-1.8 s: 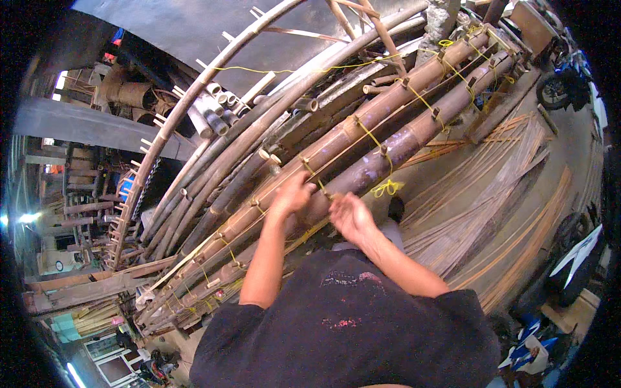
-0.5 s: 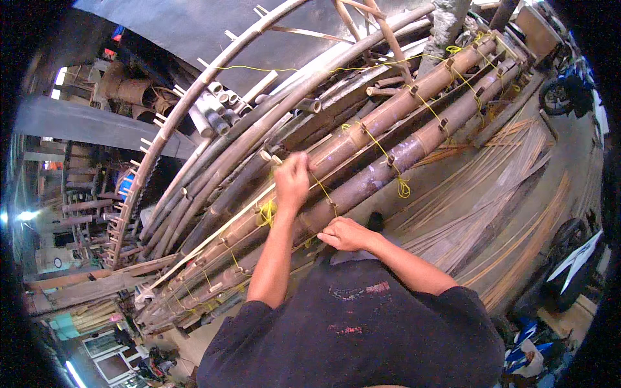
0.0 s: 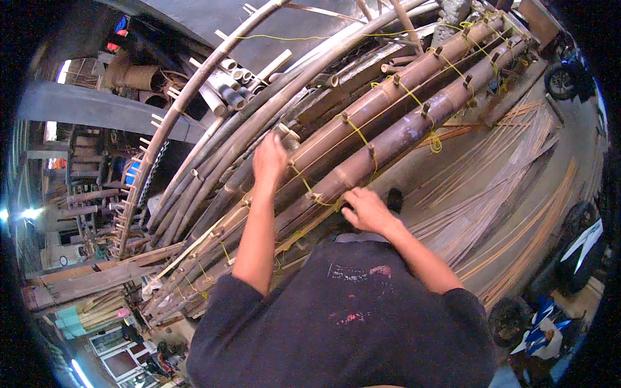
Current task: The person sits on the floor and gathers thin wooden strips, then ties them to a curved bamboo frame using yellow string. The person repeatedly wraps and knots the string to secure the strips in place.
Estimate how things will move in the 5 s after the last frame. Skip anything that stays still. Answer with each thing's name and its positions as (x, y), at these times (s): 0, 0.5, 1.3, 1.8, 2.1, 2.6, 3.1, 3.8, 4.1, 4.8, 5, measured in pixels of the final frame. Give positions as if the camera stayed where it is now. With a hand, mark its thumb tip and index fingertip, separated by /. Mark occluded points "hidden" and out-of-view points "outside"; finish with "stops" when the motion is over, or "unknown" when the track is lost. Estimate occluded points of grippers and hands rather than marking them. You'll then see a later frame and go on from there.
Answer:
yellow string: (303, 181) (237, 209) (295, 185) stops
yellow string: hidden hidden hidden (257, 226) (255, 234) (220, 243) (254, 228) (252, 221) stops
yellow string: hidden hidden hidden (223, 254) (223, 254) hidden hidden (190, 259) (203, 268) (226, 256) (224, 251)
left hand: (287, 142)/(284, 139) (294, 178)/(290, 169) (274, 138)/(275, 139) (260, 215)/(255, 208) (264, 213)/(260, 207) (256, 214)/(260, 208) (243, 171)/(248, 171) (235, 244)/(229, 232) (229, 239)/(229, 230) (209, 209)/(211, 204) (197, 245)/(197, 237)
right hand: (343, 213)/(344, 203) (245, 185)/(253, 180) (311, 238)/(320, 236) (283, 229)/(276, 232) (272, 228)/(264, 231) (227, 225)/(239, 228) (271, 267)/(281, 267) (200, 267)/(203, 265) (193, 238)/(203, 232) (239, 286)/(249, 284) (228, 297)/(232, 291)

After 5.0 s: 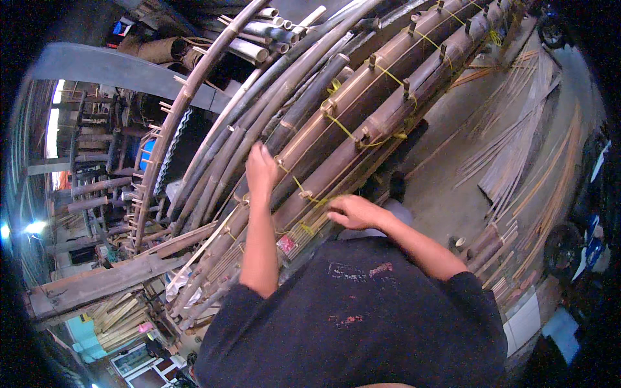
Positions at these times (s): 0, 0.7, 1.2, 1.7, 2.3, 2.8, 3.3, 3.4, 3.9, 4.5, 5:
yellow string: (294, 179) (266, 207) (289, 184) (288, 180) (288, 180) (288, 180) (288, 180) (288, 180) (288, 180) hidden hidden
yellow string: hidden (225, 248) (225, 248) (253, 230) (222, 246) (259, 218) (266, 210) (266, 210) (266, 210) hidden hidden
yellow string: hidden hidden hidden hidden hidden hidden (247, 243) (226, 245) (250, 256) (285, 240) hidden
left hand: (277, 148)/(273, 142) (287, 176)/(285, 172) (262, 132)/(265, 133) (262, 215)/(254, 209) (261, 212)/(261, 210) (235, 178)/(239, 176) (247, 240)/(246, 235) (249, 244)/(245, 237) (241, 237)/(246, 235) (234, 194)/(228, 192) (368, 137)/(361, 125)
right hand: (330, 215)/(332, 210) (247, 168)/(260, 170) (312, 232)/(323, 230) (291, 220)/(285, 226) (222, 199)/(232, 203) (285, 257)/(295, 254) (261, 247)/(259, 252) (229, 257)/(229, 253) (241, 278)/(253, 275) (337, 241)/(331, 249) (451, 227)/(449, 228)

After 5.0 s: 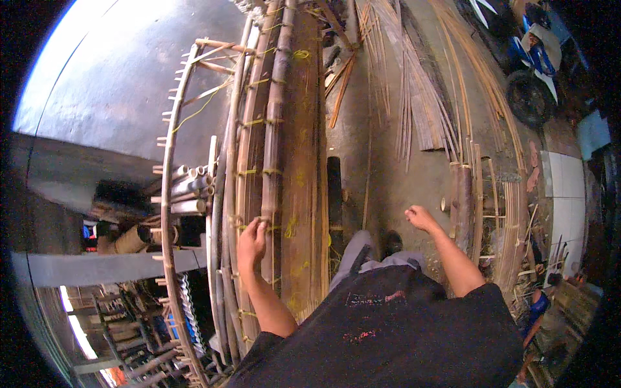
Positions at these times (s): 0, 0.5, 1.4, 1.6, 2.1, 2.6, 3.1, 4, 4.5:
long thin wooden strip: hidden hidden (431, 95) (424, 76) (369, 5) (288, 6) (267, 112) (267, 13) (268, 8)
left hand: (264, 224)/(259, 219) (369, 135)/(364, 133) (392, 146)/(387, 147) (391, 144)/(387, 148) (376, 37)/(375, 40) (271, 152)/(279, 165) (243, 289)/(241, 298) (277, 9)/(274, 11) (282, 6)/(281, 8)
right hand: (407, 213)/(409, 215) (424, 190)/(427, 196) (440, 127)/(443, 126) (434, 117)/(438, 116) (388, 85)/(387, 88) outside/(285, 9) (268, 105)/(278, 110) (328, 14)/(330, 19) (315, 8)/(319, 12)

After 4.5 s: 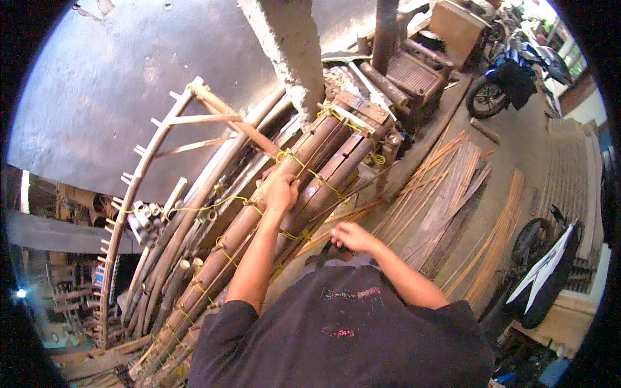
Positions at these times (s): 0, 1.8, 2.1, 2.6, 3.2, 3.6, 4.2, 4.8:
long thin wooden strip: (250, 215) (282, 204) stops
yellow string: (347, 122) (358, 140) (289, 153) (354, 131) (347, 122) stops
yellow string: (286, 233) (286, 233) (286, 233) (286, 233) (286, 233) (204, 222) (277, 225) (265, 221)
left hand: (299, 181)/(297, 179) (341, 140)/(339, 137) (341, 135)/(336, 138) (329, 107)/(333, 112) (246, 196)/(240, 191) (273, 222)/(269, 222) (237, 185)/(245, 186) (225, 245)/(224, 244)
right hand: (334, 231)/(334, 236) (387, 146)/(381, 146) (304, 133)/(306, 130) (365, 169)/(373, 175) (308, 250)/(306, 252) (229, 223)/(237, 220) (309, 246)/(320, 254) (279, 270)/(269, 277)

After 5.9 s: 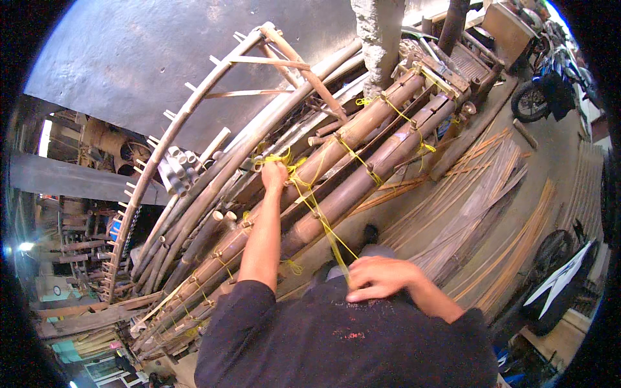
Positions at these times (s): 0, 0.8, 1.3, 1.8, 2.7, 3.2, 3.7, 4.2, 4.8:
yellow string: (312, 202) (334, 228) (303, 204) stops
yellow string: hidden hidden (269, 245) (239, 238) (260, 242) (255, 242) stops
yellow string: hidden hidden hidden (225, 269) (225, 269) (225, 269) (188, 268) (229, 269) (204, 291)
left hand: (274, 159)/(274, 160) (337, 169)/(345, 173) (202, 161)/(203, 150) (269, 233)/(262, 223) (240, 212)/(247, 212) (220, 222)/(221, 219) (233, 256)/(236, 251) (213, 241)/(221, 240) (208, 280)/(206, 274)
right hand: (358, 303)/(361, 296) (440, 274)/(428, 271) (408, 277)/(412, 277) (239, 248)/(236, 245) (267, 280)/(279, 280) (312, 271)/(294, 273) (196, 243)/(212, 235) (238, 299)/(250, 301) (208, 303)/(208, 306)

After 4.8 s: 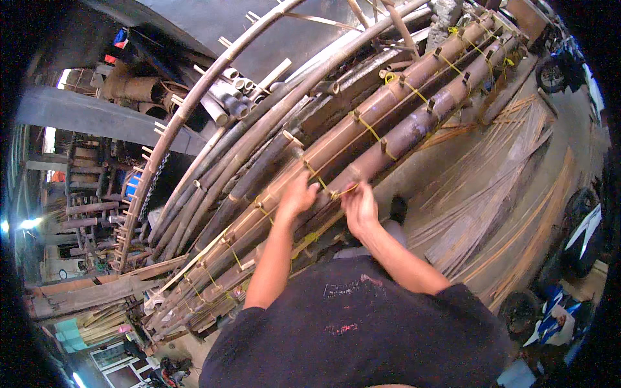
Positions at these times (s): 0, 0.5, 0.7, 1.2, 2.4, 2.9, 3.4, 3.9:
yellow string: (320, 181) (274, 172) (322, 183) (325, 173) stops
yellow string: hidden hidden hidden (283, 221) (280, 219) (242, 227) (278, 223) (282, 215)
left hand: (313, 176)/(308, 172) (310, 175)/(310, 177) (313, 167)/(313, 167) (294, 129)/(300, 132) (274, 214)/(269, 208) (271, 210)/(272, 205) (269, 210)/(270, 208) (256, 179)/(257, 178)
right hand: (337, 191)/(331, 199) (290, 179)/(300, 183) (325, 225)/(336, 227) (307, 255)/(304, 247) (297, 229)/(287, 231) (236, 211)/(248, 201) (274, 267)/(287, 264) (311, 243)/(300, 246)

